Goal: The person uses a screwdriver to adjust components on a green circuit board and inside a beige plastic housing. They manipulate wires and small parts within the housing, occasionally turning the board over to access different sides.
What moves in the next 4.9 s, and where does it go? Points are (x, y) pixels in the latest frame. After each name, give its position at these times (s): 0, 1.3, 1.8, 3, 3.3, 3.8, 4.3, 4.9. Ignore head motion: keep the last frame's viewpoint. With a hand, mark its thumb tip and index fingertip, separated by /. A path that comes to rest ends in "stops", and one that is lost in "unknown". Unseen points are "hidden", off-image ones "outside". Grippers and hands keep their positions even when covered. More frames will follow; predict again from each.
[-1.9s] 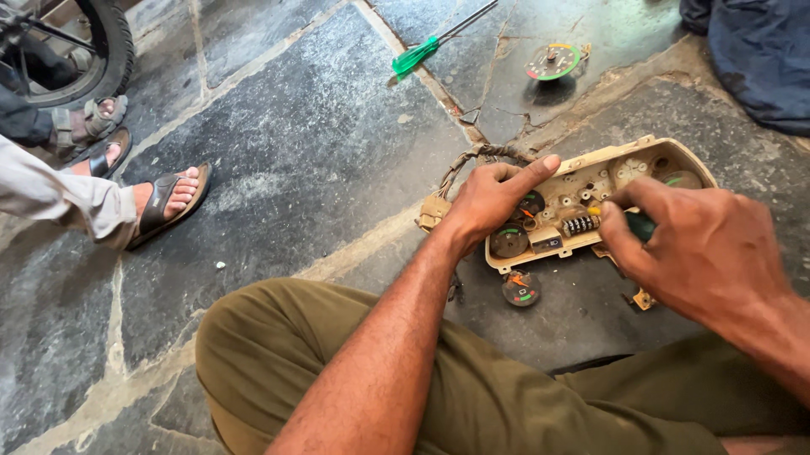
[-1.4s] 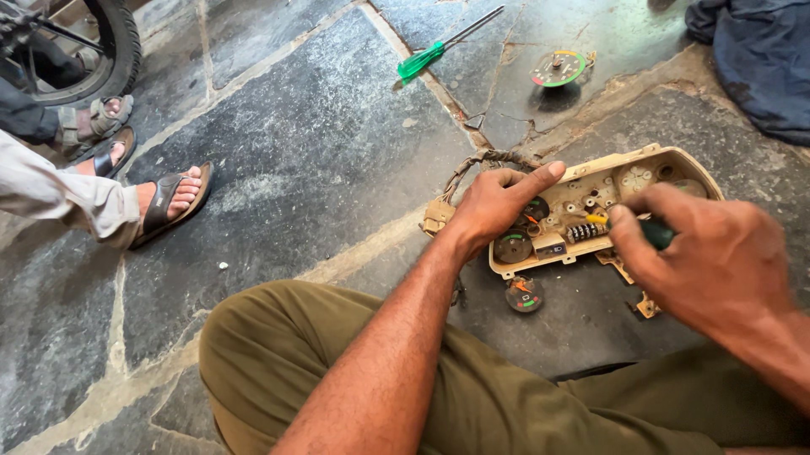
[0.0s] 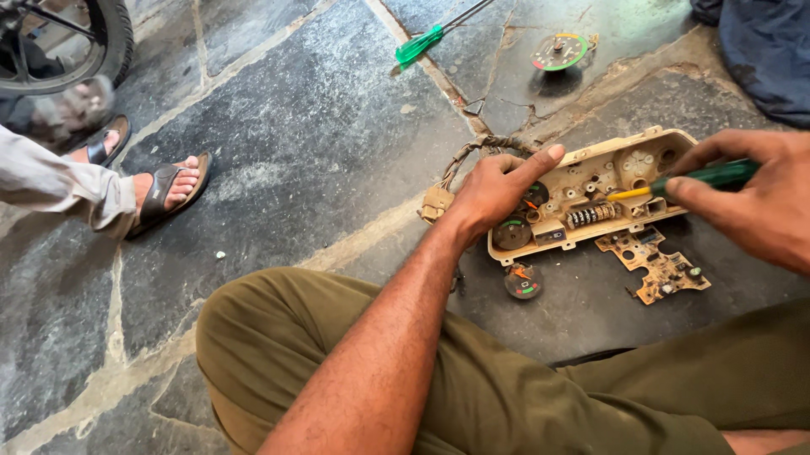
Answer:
dark green screwdriver with yellow shaft: (661, 187) (659, 176) (728, 132) (676, 166) stops
left hand: (557, 154)/(534, 186) (556, 153)/(532, 188) (554, 154)/(531, 186) (542, 141)/(514, 198) stops
right hand: (680, 183)/(688, 169) (666, 170)/(677, 154) (743, 108)/(744, 122) (674, 177)/(674, 145) (676, 175)/(675, 145) (669, 180)/(674, 149) (671, 177)/(675, 147) (670, 173)/(672, 144)

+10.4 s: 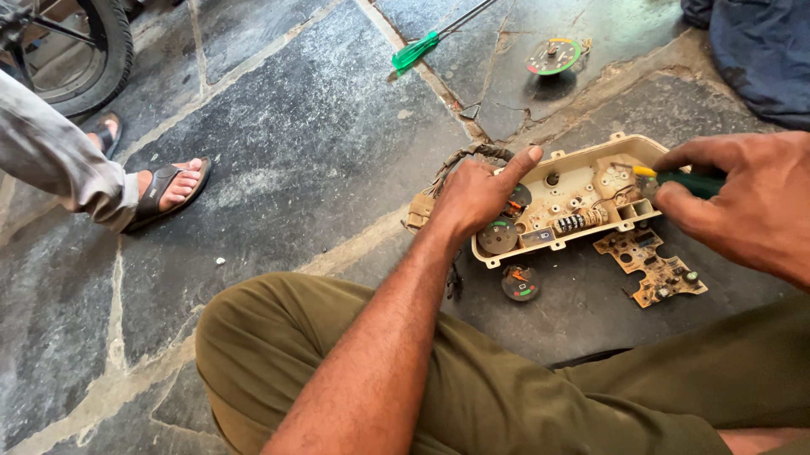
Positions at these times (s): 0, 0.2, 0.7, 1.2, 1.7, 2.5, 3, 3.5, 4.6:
left hand: (539, 154)/(498, 210) (537, 152)/(497, 207) (529, 148)/(508, 196) (534, 150)/(499, 203) stops
right hand: (659, 190)/(664, 164) (661, 191)/(665, 163) (672, 199)/(671, 167) stops

